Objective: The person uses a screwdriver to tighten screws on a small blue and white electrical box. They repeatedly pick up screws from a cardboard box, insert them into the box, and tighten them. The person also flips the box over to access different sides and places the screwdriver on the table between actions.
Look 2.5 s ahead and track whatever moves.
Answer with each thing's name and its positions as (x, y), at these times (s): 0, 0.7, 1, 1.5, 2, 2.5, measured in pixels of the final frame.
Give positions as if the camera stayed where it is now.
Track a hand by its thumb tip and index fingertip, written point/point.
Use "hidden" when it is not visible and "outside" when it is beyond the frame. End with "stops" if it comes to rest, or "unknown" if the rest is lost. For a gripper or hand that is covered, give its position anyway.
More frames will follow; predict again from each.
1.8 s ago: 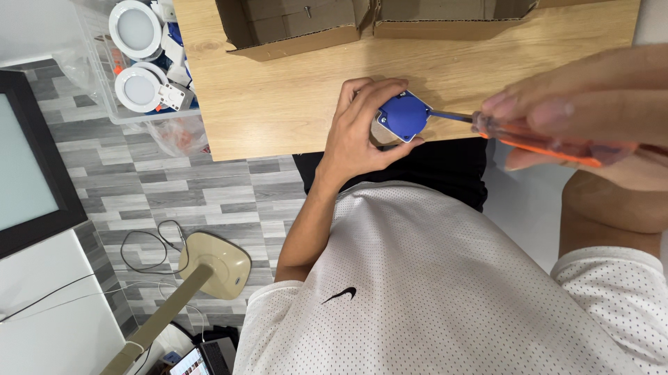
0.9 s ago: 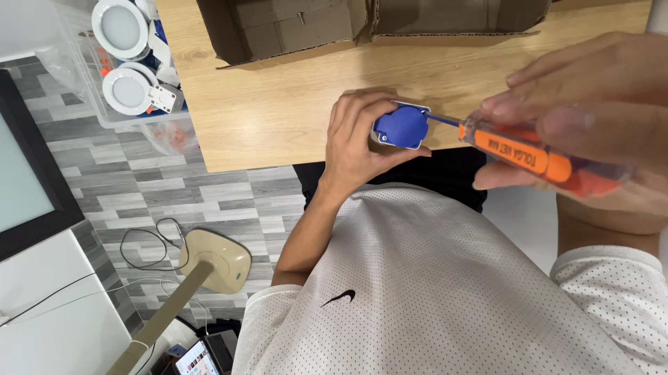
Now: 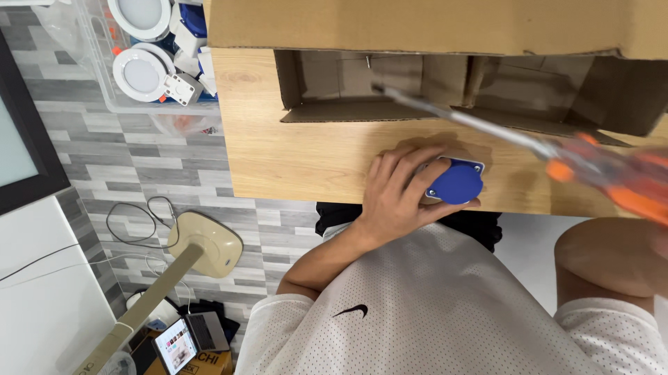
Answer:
orange-handled screwdriver: (564, 161) (551, 109) (598, 198) (560, 261) (549, 283) (560, 279)
blue and white electrical box: (454, 181) (441, 171) stops
small metal screw: (368, 61) (382, 64) (394, 124) (376, 191) (391, 214) (381, 221)
left hand: (483, 210)/(446, 169) (467, 215)/(432, 162) (393, 202)/(372, 170) (388, 215)/(387, 208) (398, 231)/(400, 227) (389, 243)/(388, 236)
right hand: (605, 194)/(573, 165) (610, 151)/(622, 104) outside/(649, 191) (630, 326)/(643, 270) (604, 316)/outside (628, 325)/(644, 284)

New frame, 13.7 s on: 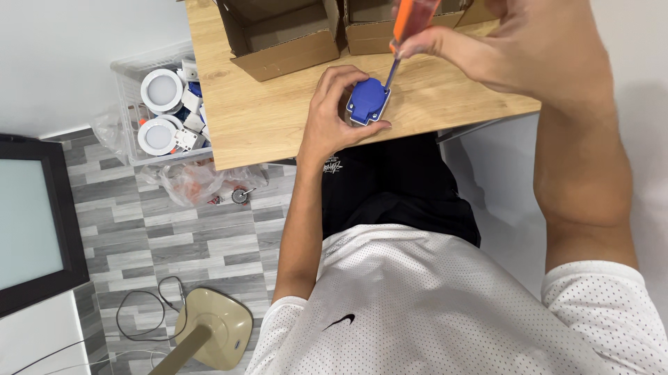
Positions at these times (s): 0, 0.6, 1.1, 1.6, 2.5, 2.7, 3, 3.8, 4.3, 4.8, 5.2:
orange-handled screwdriver: hidden (418, 29) (479, 30) (433, 68) stops
blue and white electrical box: (367, 102) (367, 103) (365, 103) (368, 91) (382, 95) stops
left hand: (394, 131)/(368, 83) (393, 128)/(369, 84) (391, 125)/(369, 83) (382, 121)/(357, 81) (384, 124)/(368, 79) (393, 146)/(354, 60) (386, 124)/(370, 84) (388, 128)/(377, 85) (387, 127)/(376, 80) (385, 133)/(369, 76) (383, 124)/(366, 80)

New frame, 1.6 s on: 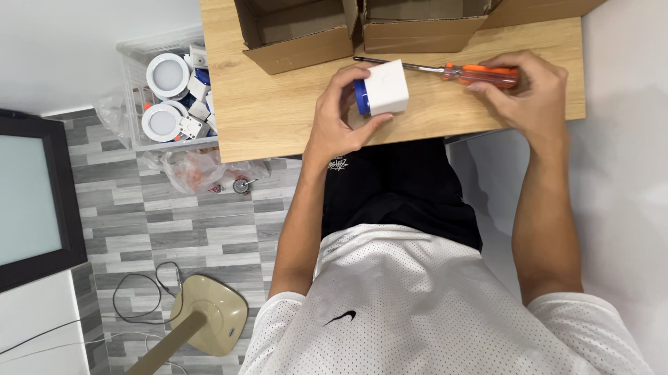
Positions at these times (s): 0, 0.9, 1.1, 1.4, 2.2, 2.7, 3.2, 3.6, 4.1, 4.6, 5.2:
blue and white electrical box: (381, 90) (395, 95) (395, 94) (391, 94) (393, 98) (393, 100) (393, 98) (390, 97) (406, 98) (396, 92) (400, 97)
left hand: (393, 122)/(371, 79) (394, 125)/(382, 78) (403, 148)/(369, 57) (397, 125)/(384, 83) (399, 130)/(391, 85) (399, 128)/(390, 80) (396, 135)/(384, 75) (394, 125)/(380, 79) (398, 124)/(392, 79) (393, 123)/(386, 75) (386, 129)/(383, 79)
right hand: (470, 88)/(494, 72) (407, 105)/(406, 70) (406, 114)/(410, 65) (403, 121)/(411, 63) (403, 128)/(411, 65) (399, 132)/(408, 78) (402, 136)/(415, 80) (400, 137)/(416, 66) (403, 126)/(429, 78) (391, 132)/(420, 78) (406, 122)/(420, 67)

